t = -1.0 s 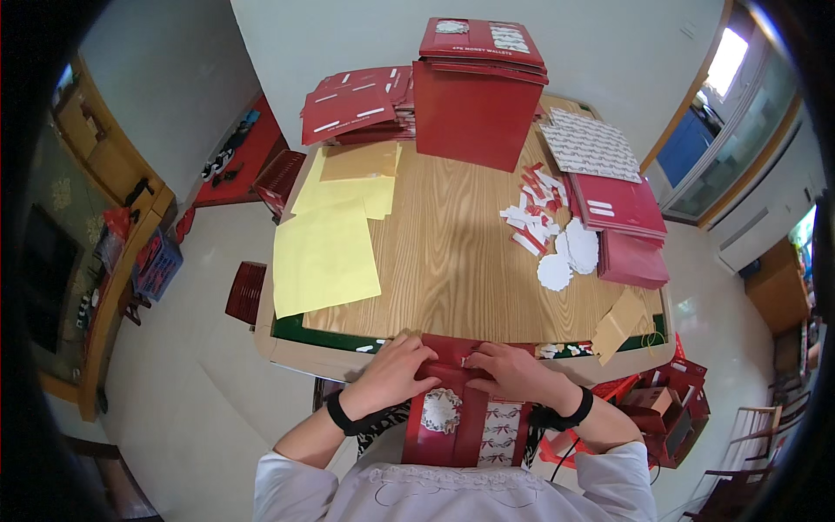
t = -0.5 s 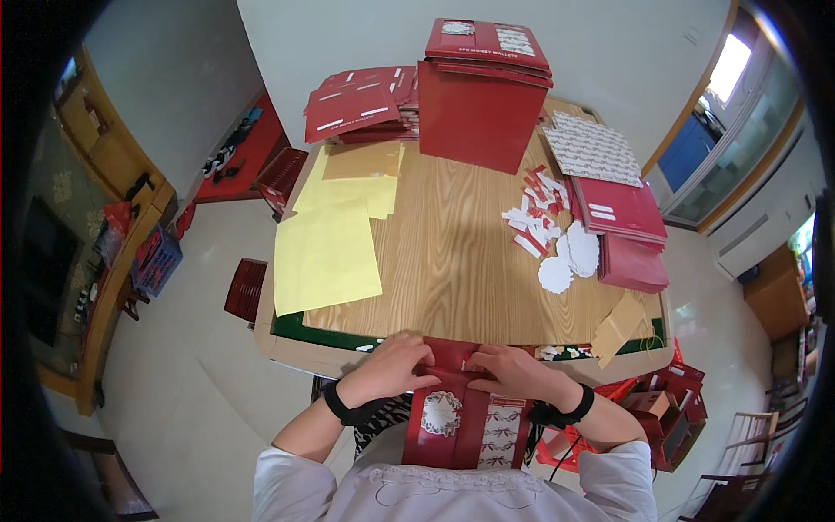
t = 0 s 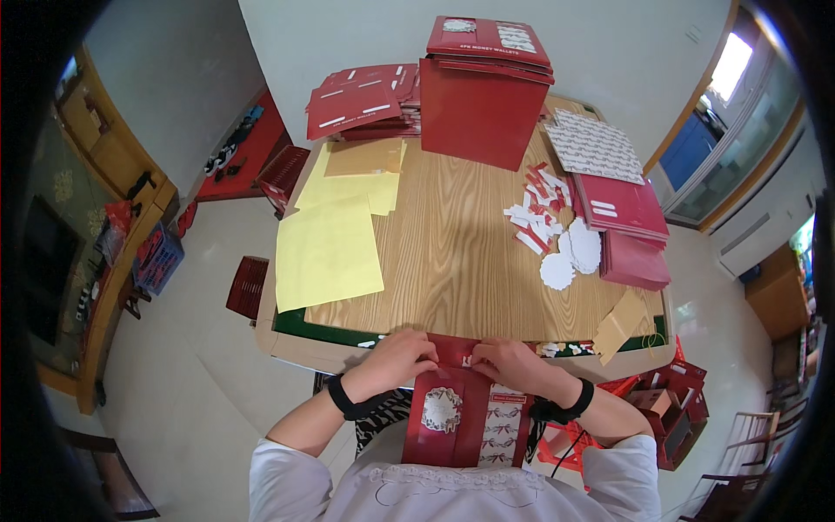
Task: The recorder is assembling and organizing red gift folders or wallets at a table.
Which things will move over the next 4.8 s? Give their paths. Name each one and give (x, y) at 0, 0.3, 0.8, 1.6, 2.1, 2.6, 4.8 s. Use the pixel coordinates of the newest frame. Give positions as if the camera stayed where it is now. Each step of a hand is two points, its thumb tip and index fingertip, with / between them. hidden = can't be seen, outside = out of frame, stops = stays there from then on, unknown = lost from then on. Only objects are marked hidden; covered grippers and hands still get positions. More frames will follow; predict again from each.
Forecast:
red gift wallet package: (467, 411) (468, 411) (471, 409) (475, 397) (486, 386) (502, 271) (498, 266)
left hand: (432, 366)/(430, 359) (445, 371)/(445, 363) (456, 373)/(447, 364) (427, 349)/(424, 340) (434, 368)/(437, 355) (445, 259)/(451, 243) (435, 249)/(451, 237)
right hand: (474, 370)/(476, 361) (474, 370)/(478, 364) (494, 376)/(494, 369) (521, 374)/(526, 362) (544, 371)/(543, 356) (557, 267)/(557, 243) (554, 254)/(549, 235)

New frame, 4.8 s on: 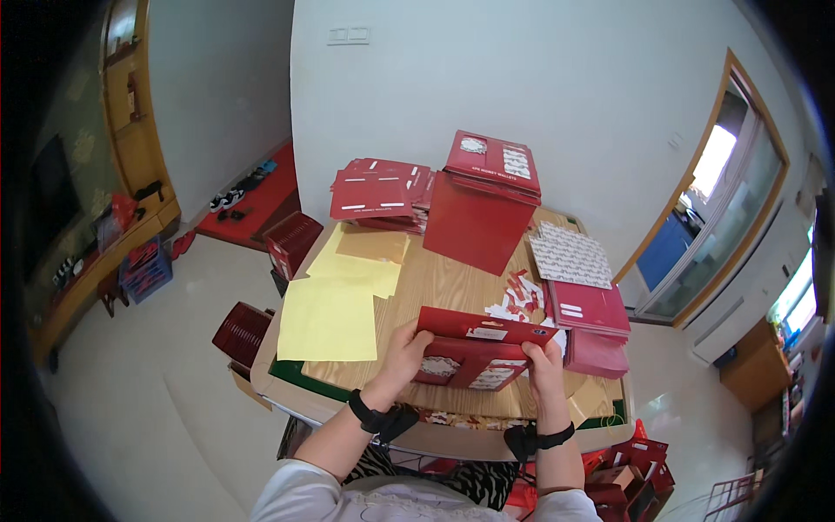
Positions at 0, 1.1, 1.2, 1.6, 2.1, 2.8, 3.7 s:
red gift wallet package: (476, 350) (473, 350) (474, 351) (468, 351) (472, 351) (466, 354) (459, 361)
left hand: (427, 331)/(441, 323) (443, 341)/(446, 328) (443, 341)/(445, 328) (440, 342)/(442, 330) (445, 336)/(447, 324) (443, 341)/(445, 326) (431, 345)/(434, 333)
right hand: (522, 344)/(520, 329) (529, 344)/(543, 330) (523, 351)/(549, 324) (519, 352)/(526, 340) (509, 354)/(515, 335) (506, 348)/(513, 337) (513, 364)/(506, 353)

